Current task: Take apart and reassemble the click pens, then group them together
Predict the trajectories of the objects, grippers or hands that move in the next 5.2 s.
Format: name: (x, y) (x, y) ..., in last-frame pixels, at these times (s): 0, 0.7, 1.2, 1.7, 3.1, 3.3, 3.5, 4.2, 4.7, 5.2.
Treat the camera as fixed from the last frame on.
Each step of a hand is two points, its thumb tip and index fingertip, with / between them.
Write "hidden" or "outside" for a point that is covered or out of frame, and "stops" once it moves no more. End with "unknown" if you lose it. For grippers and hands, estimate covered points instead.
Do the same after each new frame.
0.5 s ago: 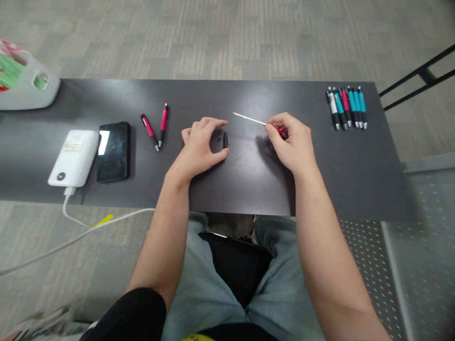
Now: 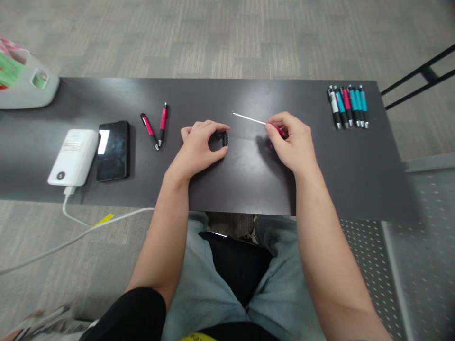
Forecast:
pink pen barrel: (280, 130) (271, 133) (271, 134) (262, 142) (247, 144) (245, 144) (245, 145) (245, 134) (257, 132) (245, 138)
white ink refill: (250, 118) (241, 127) (244, 137) (236, 139) (234, 139) stops
left hand: (225, 148)/(231, 132) (226, 124)/(221, 129) (235, 142)/(226, 150) (241, 152)/(230, 162) (215, 120)/(207, 139) (215, 121)/(207, 139) (216, 122)/(208, 139) (239, 137)/(236, 134) (207, 113)/(205, 116) (210, 117)/(208, 119)
right hand: (267, 125)/(264, 128) (258, 132)/(255, 132) (259, 132)/(255, 133) (250, 143)/(243, 143) (233, 154)/(228, 137) (233, 154)/(226, 138) (234, 152)/(226, 136) (241, 141)/(240, 123) (253, 133)/(254, 133) (241, 142)/(237, 140)

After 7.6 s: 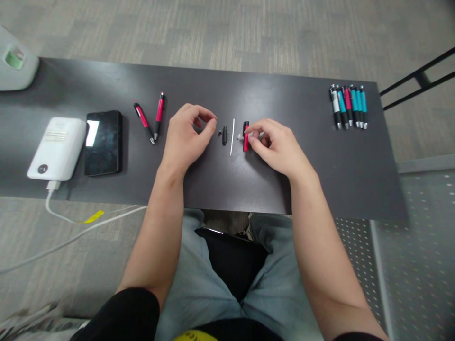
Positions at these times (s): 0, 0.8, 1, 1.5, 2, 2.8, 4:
pink pen barrel: (246, 136) (245, 136) (246, 138) (259, 125) (259, 127) (260, 129) (264, 125)
white ink refill: (232, 136) (232, 136) (232, 136) (232, 136) (232, 136) (232, 136) (230, 120)
small white clicker piece: (239, 137) (239, 137) (241, 134) (240, 120) (245, 123) hidden hidden
left hand: (214, 122)/(215, 123) (235, 139)/(238, 130) (237, 141)/(239, 133) (240, 122)/(239, 121) (243, 125)/(244, 122) (237, 121)/(232, 124) (211, 113)/(210, 116)
right hand: (252, 139)/(243, 137) (248, 156)/(243, 120) (247, 154)/(242, 120) (252, 130)/(250, 129) (248, 131)/(251, 132) (251, 133)/(251, 130) (254, 132)/(254, 127)

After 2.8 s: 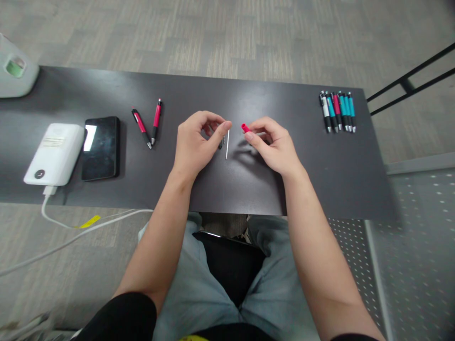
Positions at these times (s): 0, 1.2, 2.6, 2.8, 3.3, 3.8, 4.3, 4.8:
pink pen barrel: (253, 134) (257, 129) (245, 139) (245, 138) (245, 137) (247, 138) (249, 136) (251, 138)
white ink refill: (227, 142) (224, 125) (223, 126) (224, 125) (224, 121) (226, 122) (222, 123) (229, 125)
left hand: (231, 126)/(226, 128) (206, 119)/(205, 122) (230, 125)/(223, 124) (234, 125)/(223, 125) (234, 121)/(225, 123) (233, 123)/(230, 120) (229, 123)/(229, 119) (236, 126)/(234, 125)
right hand: (244, 138)/(245, 134) (247, 136)/(248, 132) (233, 143)/(235, 142) (232, 142)/(235, 142) (234, 142)/(236, 140) (236, 142)/(237, 138) (238, 140)/(237, 138) (239, 139)/(239, 137)

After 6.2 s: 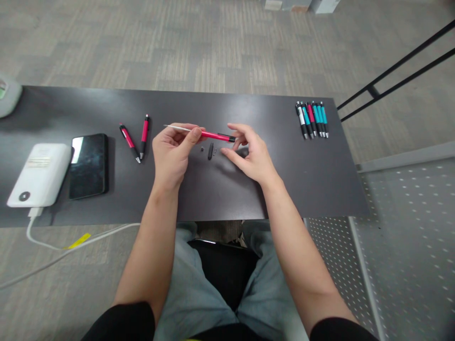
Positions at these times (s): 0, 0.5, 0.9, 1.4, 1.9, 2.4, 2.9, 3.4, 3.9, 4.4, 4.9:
pink pen barrel: (216, 136) (215, 141) (215, 145) (213, 143) (224, 147) (220, 146) (217, 147) (218, 149) (233, 136) stops
white ink refill: (181, 129) (186, 130) (190, 132) (180, 127) (191, 137) (197, 130) (190, 124) (208, 133) (232, 108) (232, 107) (226, 113)
left hand: (202, 127)/(197, 128) (200, 128)/(197, 131) (200, 131)/(199, 134) (195, 127)/(196, 131) (208, 143)/(207, 138) (213, 137)/(210, 121) (198, 124)/(196, 127) (213, 137)/(215, 137) (218, 158)/(215, 148) (215, 154)/(218, 147) (217, 147)/(216, 140)
right hand: (222, 156)/(227, 125) (229, 157)/(223, 140) (227, 164)/(227, 146) (230, 163)/(227, 146) (219, 156)/(215, 148) (217, 160)/(215, 147) (216, 163)/(213, 147) (215, 161)/(213, 148) (229, 144)/(232, 132) (227, 144)/(233, 131) (227, 147)/(230, 133)

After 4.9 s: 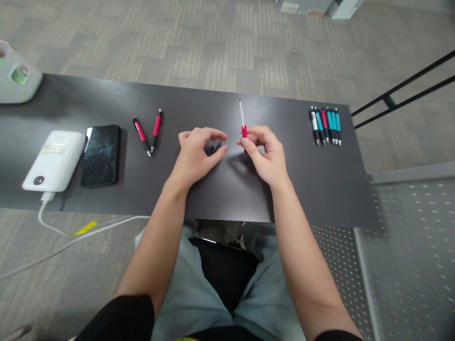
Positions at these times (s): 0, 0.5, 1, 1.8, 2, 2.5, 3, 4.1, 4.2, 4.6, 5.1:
pink pen barrel: (245, 138) (242, 148) stops
white ink refill: (242, 113) (219, 132) (219, 132) stops
small metal spring: (227, 141) (203, 120) (205, 122) (207, 122) (207, 122) (206, 122) (204, 121) (206, 122) (205, 122) stops
left hand: (228, 147)/(228, 139) (202, 117)/(194, 116) (206, 120)/(198, 116) (208, 120)/(200, 117) (208, 119)/(200, 117) (207, 123)/(197, 116) (205, 121)/(195, 116) (208, 121)/(197, 117) (207, 121)/(196, 116) (207, 121)/(196, 117) (202, 118)/(194, 111)
right hand: (239, 147)/(243, 134) (233, 152)/(231, 145) stops

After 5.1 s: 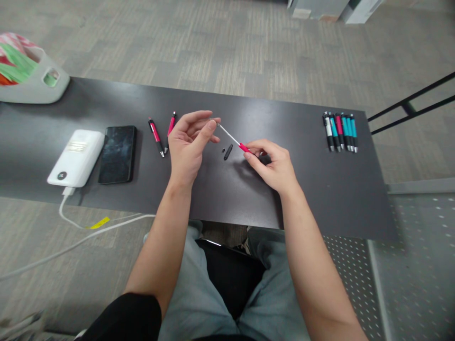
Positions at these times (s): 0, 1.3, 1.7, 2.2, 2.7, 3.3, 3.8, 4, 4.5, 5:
pink pen barrel: (254, 153) (254, 154) (254, 153) (252, 155) (255, 147) (261, 145) (260, 149) stops
white ink refill: (229, 134) (230, 136) (230, 136) (233, 138) (246, 127) (248, 125) (237, 135) stops
black pen grip section: (228, 152) (228, 152) (228, 152) (228, 152) (228, 152) (225, 135) (212, 128) (214, 129) (212, 127) (217, 132)
small metal spring: (218, 123) (221, 128) (223, 129) (229, 133) (243, 118) (243, 119) (230, 130) stops
left hand: (218, 122)/(209, 115) (223, 128)/(214, 121) (226, 129)/(216, 122) (241, 144)/(232, 133) (233, 159)/(228, 147) (232, 139)/(228, 133) (219, 135)/(207, 123) (218, 134)/(209, 125) (217, 133)/(205, 123) (223, 138)/(210, 127)
right hand: (245, 156)/(242, 151) (246, 156)/(243, 151) (246, 156)/(243, 151) (243, 158)/(242, 151) (249, 153)/(250, 145) (256, 148)/(255, 141) (253, 151)/(249, 146) stops

